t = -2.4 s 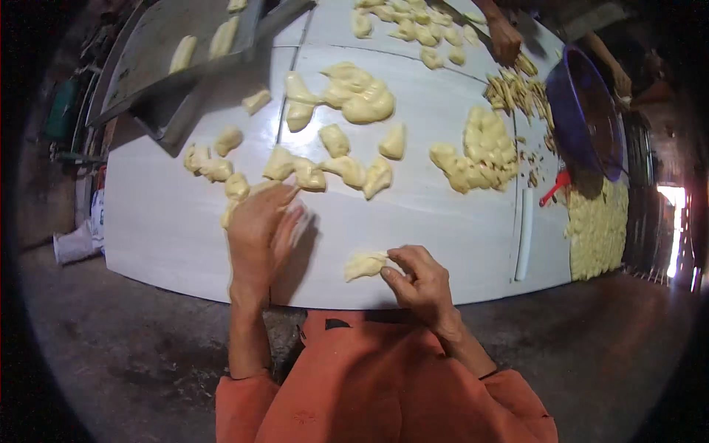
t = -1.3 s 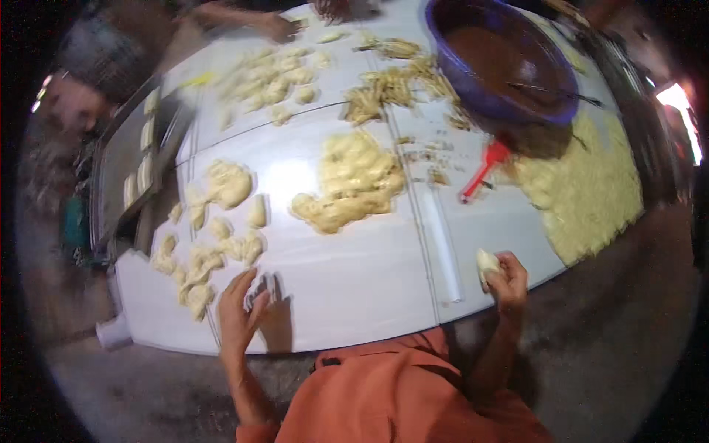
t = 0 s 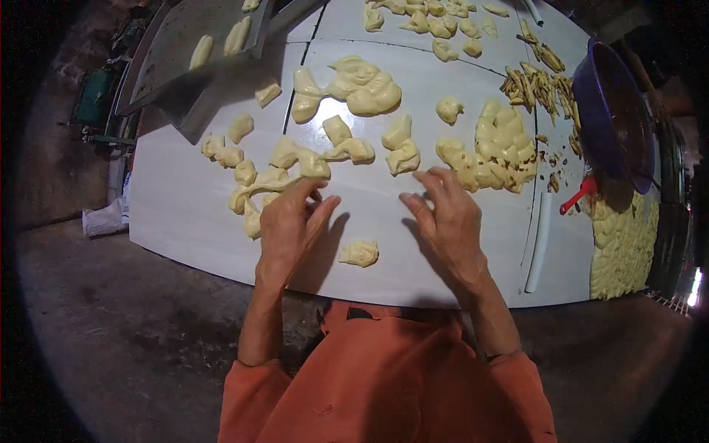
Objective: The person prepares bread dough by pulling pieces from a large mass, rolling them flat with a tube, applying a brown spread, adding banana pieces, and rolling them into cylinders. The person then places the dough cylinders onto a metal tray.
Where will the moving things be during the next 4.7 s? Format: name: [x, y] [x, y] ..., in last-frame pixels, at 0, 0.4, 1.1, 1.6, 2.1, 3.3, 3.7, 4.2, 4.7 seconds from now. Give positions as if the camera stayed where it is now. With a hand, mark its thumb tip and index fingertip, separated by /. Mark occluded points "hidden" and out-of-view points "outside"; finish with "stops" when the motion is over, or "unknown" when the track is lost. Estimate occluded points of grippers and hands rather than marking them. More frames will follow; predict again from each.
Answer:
white rolling tube: [538, 244] [538, 244] [538, 244] [537, 219] [389, 255] [366, 244] [368, 260] [364, 182] [463, 193]
dough piece: [359, 254] [353, 246] [351, 247] [350, 239] [357, 235] stops
left hand: [340, 202]/[328, 184] [345, 243]/[338, 230] [366, 300]/[359, 255] [361, 289]/[350, 243] [344, 281]/[318, 250] [353, 238]/[346, 196] [354, 266]/[343, 228] [355, 136]/[343, 96] [379, 166]/[389, 137]
right hand: [404, 198]/[415, 172] [357, 244]/[360, 233] [351, 280]/[351, 230] [509, 237]/[533, 222] [406, 264]/[407, 235] [377, 253]/[376, 215] [386, 267]/[376, 242] [378, 194]/[379, 163] [425, 172]/[444, 154]

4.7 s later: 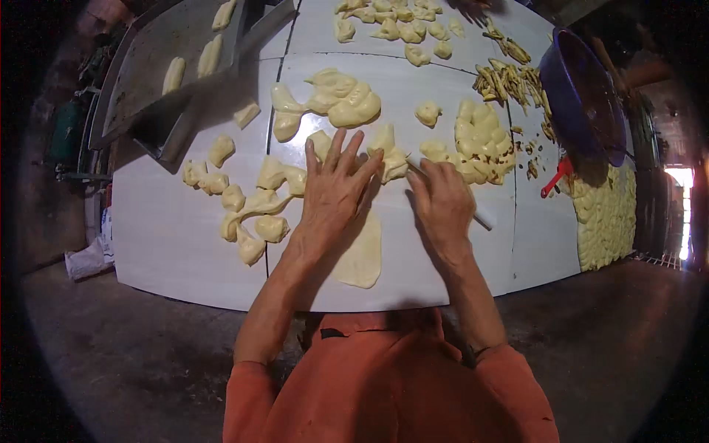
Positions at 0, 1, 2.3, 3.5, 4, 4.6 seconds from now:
white rolling tube: [449, 192] [445, 194] [433, 203] [427, 252] [436, 260] [430, 193]
dough piece: [393, 165] [419, 262] [432, 238] stops
left hand: [366, 176]/[373, 147] [421, 286]/[421, 251] [413, 156]/[401, 119] [417, 240]/[415, 204] [418, 275]/[413, 236] [392, 155]/[382, 121]
right hand: [410, 177]/[426, 158] [415, 283]/[419, 237] [447, 172]/[462, 141] [437, 257]/[441, 227] [449, 266]/[449, 240] [445, 211]/[448, 187]

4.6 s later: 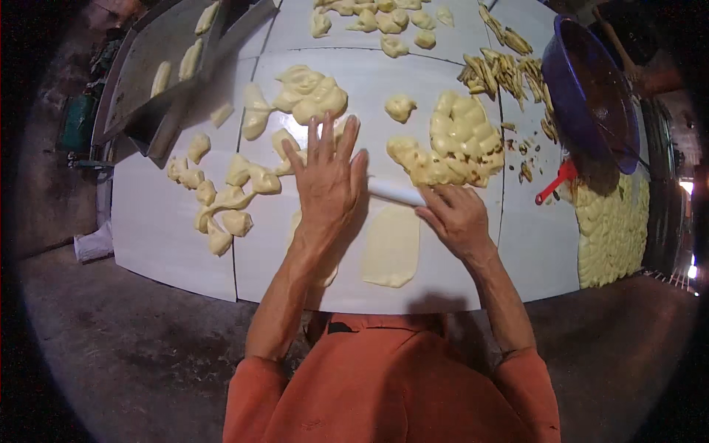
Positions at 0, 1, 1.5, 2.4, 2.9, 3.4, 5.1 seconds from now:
white rolling tube: [401, 194] [424, 196] [424, 196] [464, 252] [466, 203] [462, 261] [516, 216]
dough piece: [341, 131] [459, 252] [452, 245] [462, 241] stops
left hand: [359, 153]/[346, 117] [417, 259]/[426, 229] [453, 284]/[443, 238] [443, 247]/[431, 210] [459, 156]/[450, 113] [451, 263]/[448, 223] [453, 244]/[431, 199]
right hand: [418, 214]/[421, 188] [453, 259]/[455, 234] [444, 290]/[457, 241] [477, 244]/[485, 214] [482, 197]/[494, 161] [465, 269]/[468, 239] [552, 168]/[558, 178]

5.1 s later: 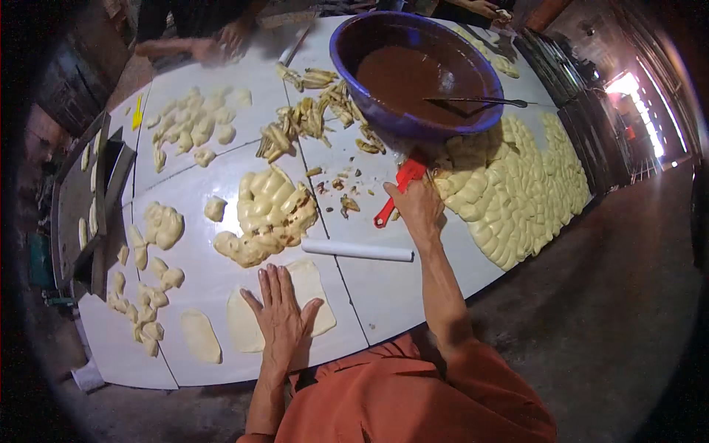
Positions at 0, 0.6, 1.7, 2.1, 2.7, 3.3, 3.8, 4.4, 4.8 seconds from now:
red spatula: [400, 188] [455, 157] [423, 116] [425, 112] [377, 219] [333, 292] [334, 302] [413, 106] [413, 114]
left hand: [317, 298]/[278, 268] [344, 349]/[326, 322] [332, 355]/[320, 336] [330, 354]/[319, 337] [332, 346]/[318, 331] [332, 345]/[320, 330] [330, 346]/[318, 330] [320, 350]/[314, 338] [319, 349]/[315, 338]
right hand: [392, 179]/[410, 182] [458, 167]/[455, 164] [425, 114]/[423, 111] [428, 110]/[427, 109] [378, 222]/[368, 205] [344, 291]/[337, 281] [347, 296]/[343, 285] [420, 110]/[416, 114] [415, 112]/[417, 103]

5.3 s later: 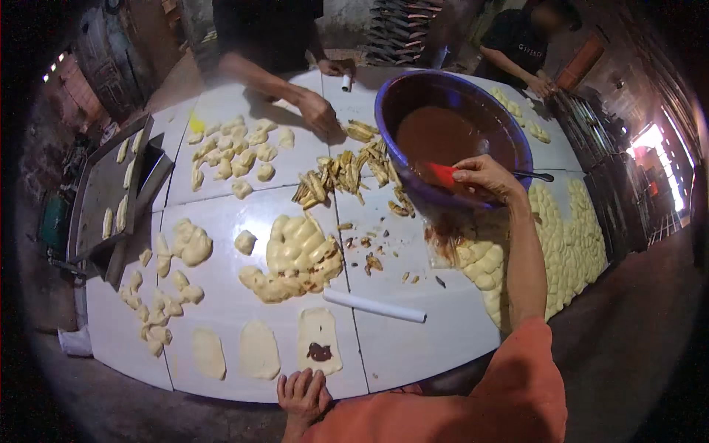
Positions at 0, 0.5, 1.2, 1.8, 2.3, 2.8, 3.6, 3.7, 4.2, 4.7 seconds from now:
red spatula: [448, 175] [329, 306] [297, 360] [295, 359] [463, 173] [452, 181] [409, 200] [368, 235] [234, 351] [238, 357]
left hand: [321, 384]/[318, 373] [291, 386]/[271, 366] [291, 394]/[280, 374] [288, 390]/[280, 375] [271, 389]/[265, 378] [280, 387]/[274, 372] [256, 389]/[237, 375] [254, 386]/[233, 369] [259, 397]/[242, 375] [249, 392]/[231, 372]
right hand: [451, 171]/[449, 174] [328, 309]/[328, 294] [296, 365]/[294, 358] [297, 362]/[296, 351] [462, 178]/[465, 172] [456, 178]/[455, 172] [403, 202]/[402, 192] [359, 241]/[359, 227] [232, 357]/[224, 345] [242, 362]/[228, 351]

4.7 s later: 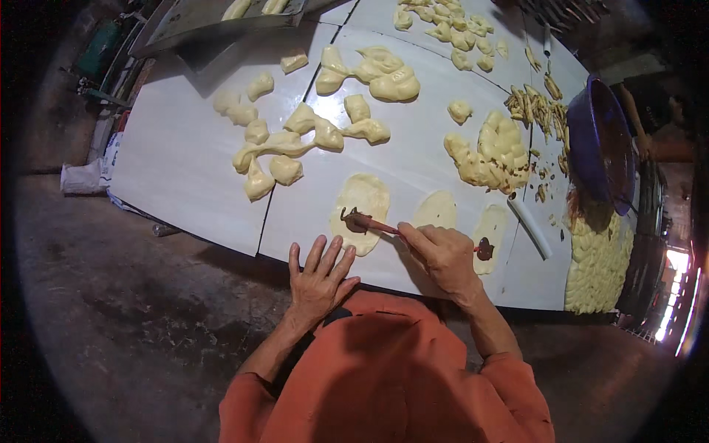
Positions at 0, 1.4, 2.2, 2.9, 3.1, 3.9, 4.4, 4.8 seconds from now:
red spatula: [390, 230] [617, 205] [612, 191] [576, 212] stops
banana pieces: hidden hidden hidden hidden hidden [545, 134] [556, 168] [546, 185]
left hand: [356, 276]/[351, 246] [329, 268]/[325, 244] [319, 262]/[319, 240] [323, 268]/[319, 245] [324, 267]/[320, 242] [313, 267]/[309, 243] [345, 241]/[349, 219] [521, 207]/[534, 191]
right hand: [408, 239]/[405, 220] [614, 218]/[616, 209] [609, 201]/[610, 190] [568, 211]/[577, 210] [559, 174]/[564, 169] [553, 132]/[547, 137] [559, 174]/[554, 174] [552, 188]/[546, 191]

